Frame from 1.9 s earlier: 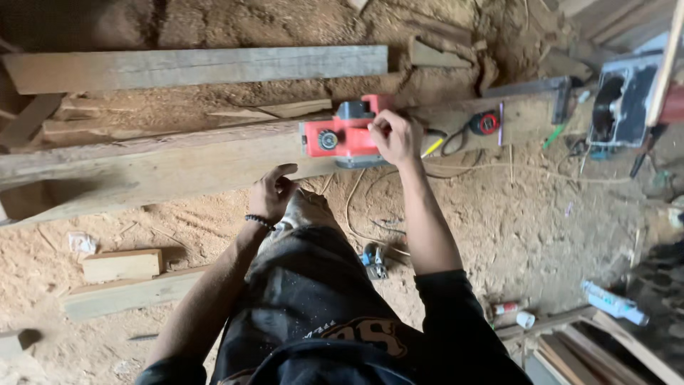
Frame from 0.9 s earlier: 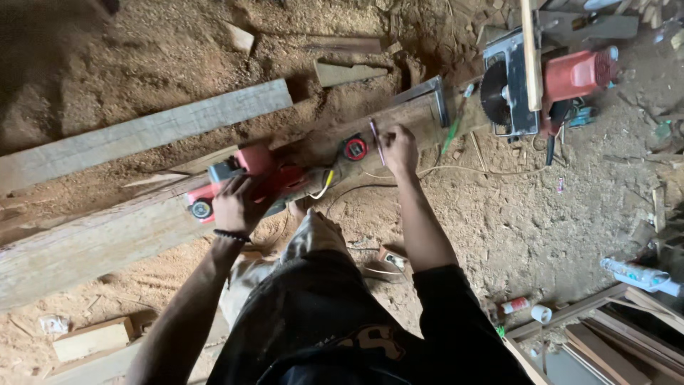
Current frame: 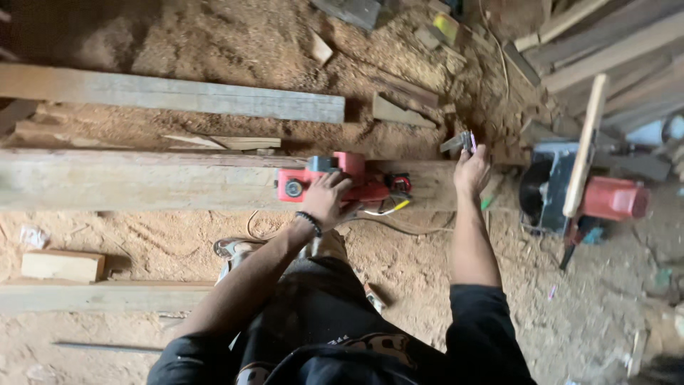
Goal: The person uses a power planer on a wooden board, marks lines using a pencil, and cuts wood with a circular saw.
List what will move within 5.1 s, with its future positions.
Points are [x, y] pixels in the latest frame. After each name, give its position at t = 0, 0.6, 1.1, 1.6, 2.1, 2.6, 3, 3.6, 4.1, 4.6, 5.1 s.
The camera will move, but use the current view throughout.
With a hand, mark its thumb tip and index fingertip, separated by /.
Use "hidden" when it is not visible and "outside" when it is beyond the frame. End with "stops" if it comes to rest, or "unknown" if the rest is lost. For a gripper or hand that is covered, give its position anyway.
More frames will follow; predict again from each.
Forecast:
pink striped pencil: [473, 145] [95, 213] outside outside outside outside outside outside outside outside outside
metal try square: [458, 142] [91, 189] outside outside outside outside outside outside stops
left hand: [355, 208]/[351, 189] [101, 231]/[107, 218] outside outside outside outside outside outside outside outside outside
right hand: [466, 151]/[474, 150] [101, 212]/[79, 204] outside outside outside outside outside outside outside outside outside

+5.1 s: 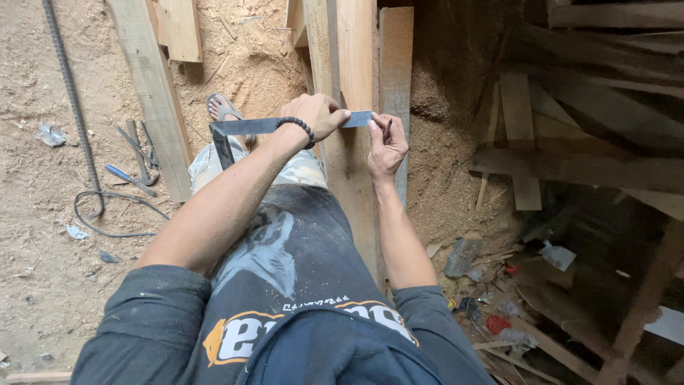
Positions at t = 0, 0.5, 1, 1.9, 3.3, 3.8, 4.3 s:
pink striped pencil: [387, 130] [412, 108] [403, 104] [392, 87] [380, 131] stops
metal try square: [280, 125] [277, 127] [276, 127] [271, 95] [284, 121] [280, 123] [280, 125]
left hand: [347, 113]/[339, 122] [345, 114]/[334, 128] [344, 115]/[335, 127] [332, 86]/[330, 99] [344, 114]/[334, 117] stops
right hand: [372, 120]/[373, 113] [405, 105]/[447, 76] [382, 108]/[385, 106] [373, 90]/[370, 88] [370, 122]/[372, 113] [369, 123]/[372, 115] [373, 128]/[371, 116]

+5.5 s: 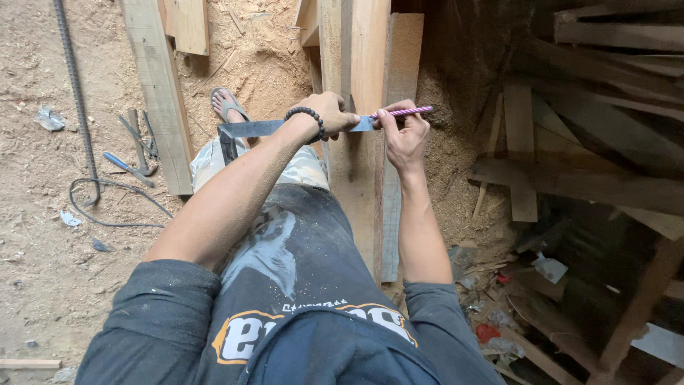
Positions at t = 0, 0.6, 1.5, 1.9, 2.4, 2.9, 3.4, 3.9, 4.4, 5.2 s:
pink striped pencil: [402, 111] [402, 111] [402, 111] [400, 112] [396, 114] [395, 121] [411, 128] [398, 139] [397, 142] [352, 217]
metal try square: [285, 127] [287, 127] [287, 127] [286, 128] [278, 146] [275, 143] [283, 139] [292, 132] [292, 132] [308, 184]
left hand: [356, 125]/[346, 127] [357, 123]/[346, 127] [357, 123]/[346, 129] [356, 123]/[344, 128] [344, 150]/[330, 156] [340, 144]/[327, 150] [352, 137]/[337, 145] [356, 128]/[345, 138] [358, 129]/[345, 136] [363, 181]/[349, 183]
right hand: [380, 108]/[380, 113] [379, 108]/[381, 113] [378, 108]/[380, 114] [377, 107]/[379, 112] [375, 111]/[375, 114] [375, 118]/[375, 120] [392, 123]/[391, 130] [383, 134]/[382, 122] [381, 135]/[384, 122] [348, 194]/[344, 193]

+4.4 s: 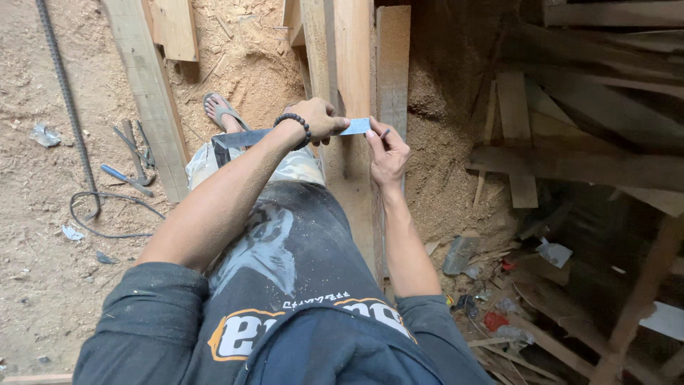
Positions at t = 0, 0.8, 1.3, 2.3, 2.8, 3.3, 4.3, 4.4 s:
pink striped pencil: [385, 135] [346, 203] [265, 268] outside outside outside stops
metal try square: [280, 133] [299, 164] [305, 239] outside outside stops
left hand: [347, 125]/[335, 134] [355, 177]/[342, 180] [336, 232]/[333, 238] outside outside outside outside outside
right hand: [369, 130]/[372, 117] [342, 191]/[338, 190] [263, 273]/[271, 267] outside outside outside outside outside

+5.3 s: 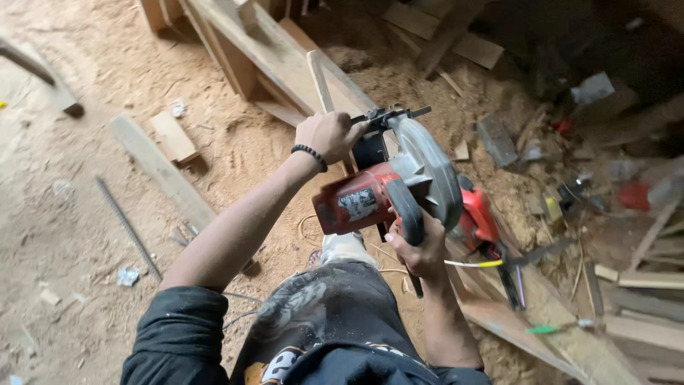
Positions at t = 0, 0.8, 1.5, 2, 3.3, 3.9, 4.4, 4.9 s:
red and grey circular saw: [392, 187] [270, 30] [251, 0] outside outside outside outside outside
wooden saw guide fence with metal rod: [331, 120] [209, 22] outside outside [175, 17] [103, 36] outside outside
left hand: [366, 125]/[346, 138] [201, 13]/[202, 27] outside outside outside/[155, 14] [88, 10]/[101, 36] outside outside
right hand: [387, 231]/[390, 215] [249, 14]/[247, 11] outside outside outside outside outside outside

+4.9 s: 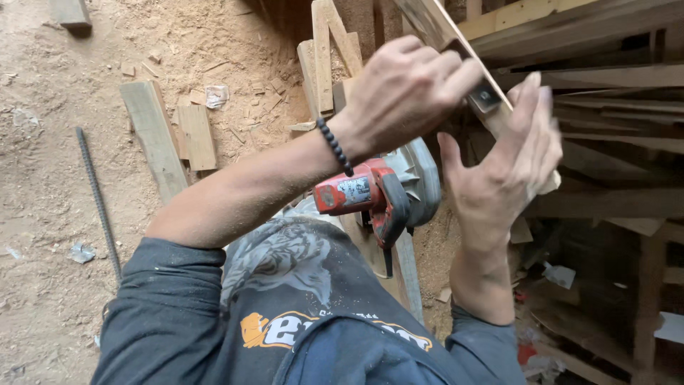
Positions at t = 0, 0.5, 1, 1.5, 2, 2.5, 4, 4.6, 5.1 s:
wooden saw guide fence with metal rod: [478, 86] [470, 120] [434, 118] [440, 114] [425, 112] [426, 110] [450, 127] stops
left hand: [468, 72]/[460, 80] [355, 128]/[355, 108] [355, 150]/[354, 124] [361, 140]/[363, 120] [377, 148]/[381, 131] [366, 143]/[378, 129] [340, 133]/[346, 134] [343, 132]/[345, 128] [340, 136]/[342, 137]
right hand: [437, 133]/[533, 85] [442, 147]/[467, 133] [412, 134]/[438, 125] [419, 127]/[443, 119] [403, 131]/[430, 120] [402, 129]/[431, 117] [432, 140]/[452, 137] [430, 138]/[449, 136] [426, 138]/[447, 134]

